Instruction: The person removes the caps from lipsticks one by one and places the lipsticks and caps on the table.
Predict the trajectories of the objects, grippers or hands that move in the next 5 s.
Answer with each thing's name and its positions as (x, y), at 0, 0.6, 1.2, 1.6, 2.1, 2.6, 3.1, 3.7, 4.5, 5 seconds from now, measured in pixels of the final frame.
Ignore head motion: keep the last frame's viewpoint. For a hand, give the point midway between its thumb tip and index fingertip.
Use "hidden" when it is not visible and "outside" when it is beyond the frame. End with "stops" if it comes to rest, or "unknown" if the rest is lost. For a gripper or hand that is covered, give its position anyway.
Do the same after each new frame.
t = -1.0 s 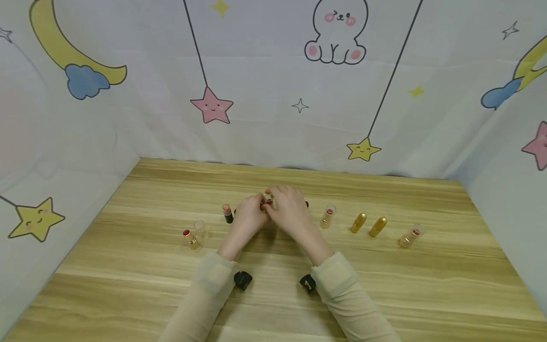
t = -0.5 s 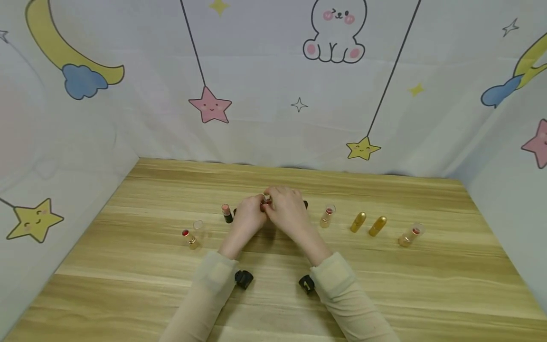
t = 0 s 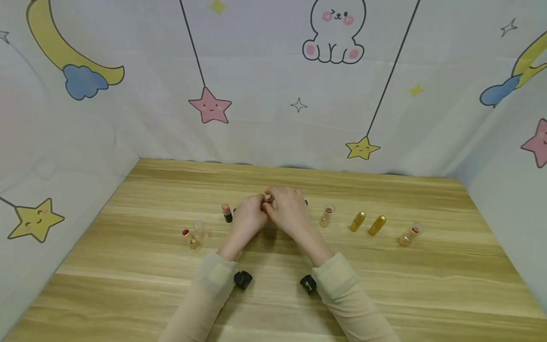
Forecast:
clear lipstick cap: (268, 198) (273, 199) (282, 207) (282, 207) (283, 207) (286, 205) (292, 203) (299, 201) (293, 208) (282, 211)
right hand: (260, 198) (264, 195) (279, 203) (281, 204) (282, 203) (285, 202) (289, 200) (297, 198) (285, 207) (274, 209)

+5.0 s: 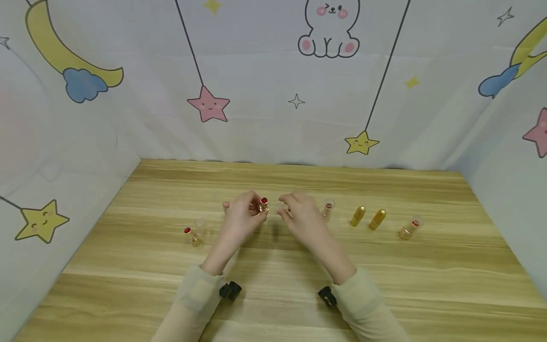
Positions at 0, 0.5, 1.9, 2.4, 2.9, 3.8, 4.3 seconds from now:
clear lipstick cap: (281, 207) (274, 211) (267, 213) stops
left hand: (260, 209) (262, 215) (255, 219) (255, 215) (252, 206) (295, 201) (299, 204)
right hand: (274, 205) (269, 209) (263, 211) (265, 210) (275, 202) (293, 199) (294, 199)

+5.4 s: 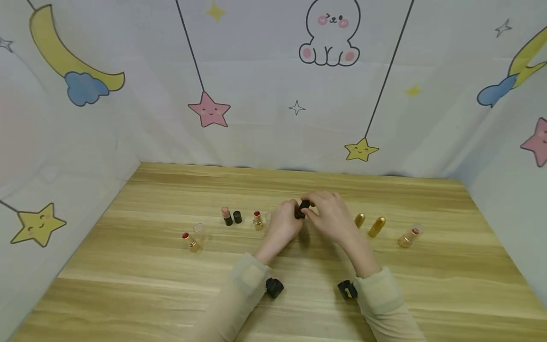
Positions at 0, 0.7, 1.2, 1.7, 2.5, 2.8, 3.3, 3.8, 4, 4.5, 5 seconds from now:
black lipstick with gold inner tube: (299, 214) (298, 213) (295, 212) (296, 213) (296, 207) (296, 214) (295, 221) (293, 226) (291, 227) stops
black lipstick cap: (305, 205) (312, 203) (316, 207) (324, 206) (319, 215) (309, 220) (305, 226) (302, 229) (301, 230) stops
left hand: (295, 217) (297, 214) (295, 215) (293, 214) (292, 211) (292, 217) (289, 225) (287, 231) stops
right hand: (297, 204) (305, 202) (312, 206) (321, 204) (314, 213) (304, 217) (299, 225) (296, 230) (295, 232) (292, 233) (293, 228)

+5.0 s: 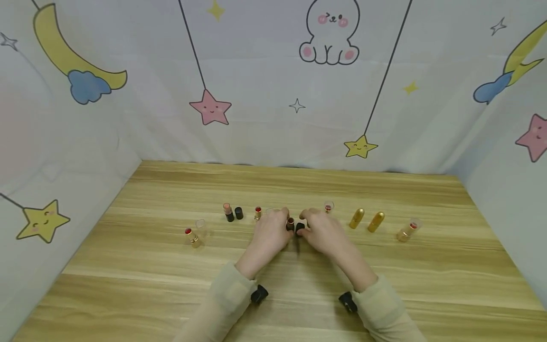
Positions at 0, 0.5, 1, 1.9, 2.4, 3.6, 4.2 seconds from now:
clear lipstick cap: (329, 205) (329, 205) (329, 205) (330, 203) (334, 204) (345, 207) (353, 207)
left hand: (285, 227) (287, 216) (313, 208) (320, 210) (320, 210) (327, 216) (325, 214)
right hand: (294, 224) (302, 213) (321, 197) (321, 204) (320, 205) (344, 203) (346, 204)

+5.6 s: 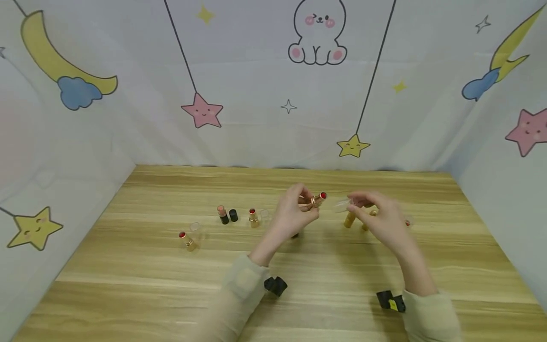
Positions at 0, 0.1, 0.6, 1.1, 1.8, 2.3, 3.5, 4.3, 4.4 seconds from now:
red lipstick with gold and clear base: (314, 200) (316, 201) (315, 206) (312, 211) stops
clear lipstick cap: (344, 203) (342, 205) (331, 209) (323, 212) (320, 212) (319, 213) hidden hidden hidden
left hand: (309, 205) (312, 204) (309, 211) (304, 212) (302, 215) (302, 216) (331, 212) (340, 216) (342, 217)
right hand: (342, 201) (337, 202) (320, 206) (314, 209) (311, 208) (311, 208) (340, 199) (347, 204) (347, 205)

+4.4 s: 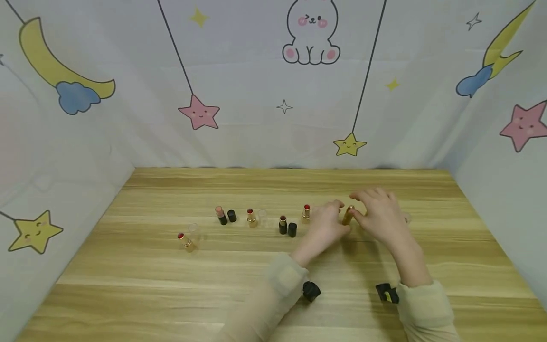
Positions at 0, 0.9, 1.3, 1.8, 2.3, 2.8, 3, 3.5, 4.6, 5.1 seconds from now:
gold bullet-shaped lipstick base: (346, 220) (347, 215) (348, 214) (346, 216) (342, 217) (340, 218) (339, 220) (337, 223) (334, 228) (334, 228)
gold bullet-shaped lipstick cap: (350, 211) (352, 207) (352, 207) (354, 209) (355, 210) (356, 211) (359, 208) (360, 207) (343, 219) (340, 222)
left hand: (340, 215) (340, 220) (339, 220) (338, 222) (335, 221) (331, 222) (332, 223) (332, 229) (323, 234) (323, 235)
right hand: (344, 204) (342, 207) (341, 208) (342, 207) (347, 208) (349, 209) (352, 207) (352, 205) (334, 219) (332, 221)

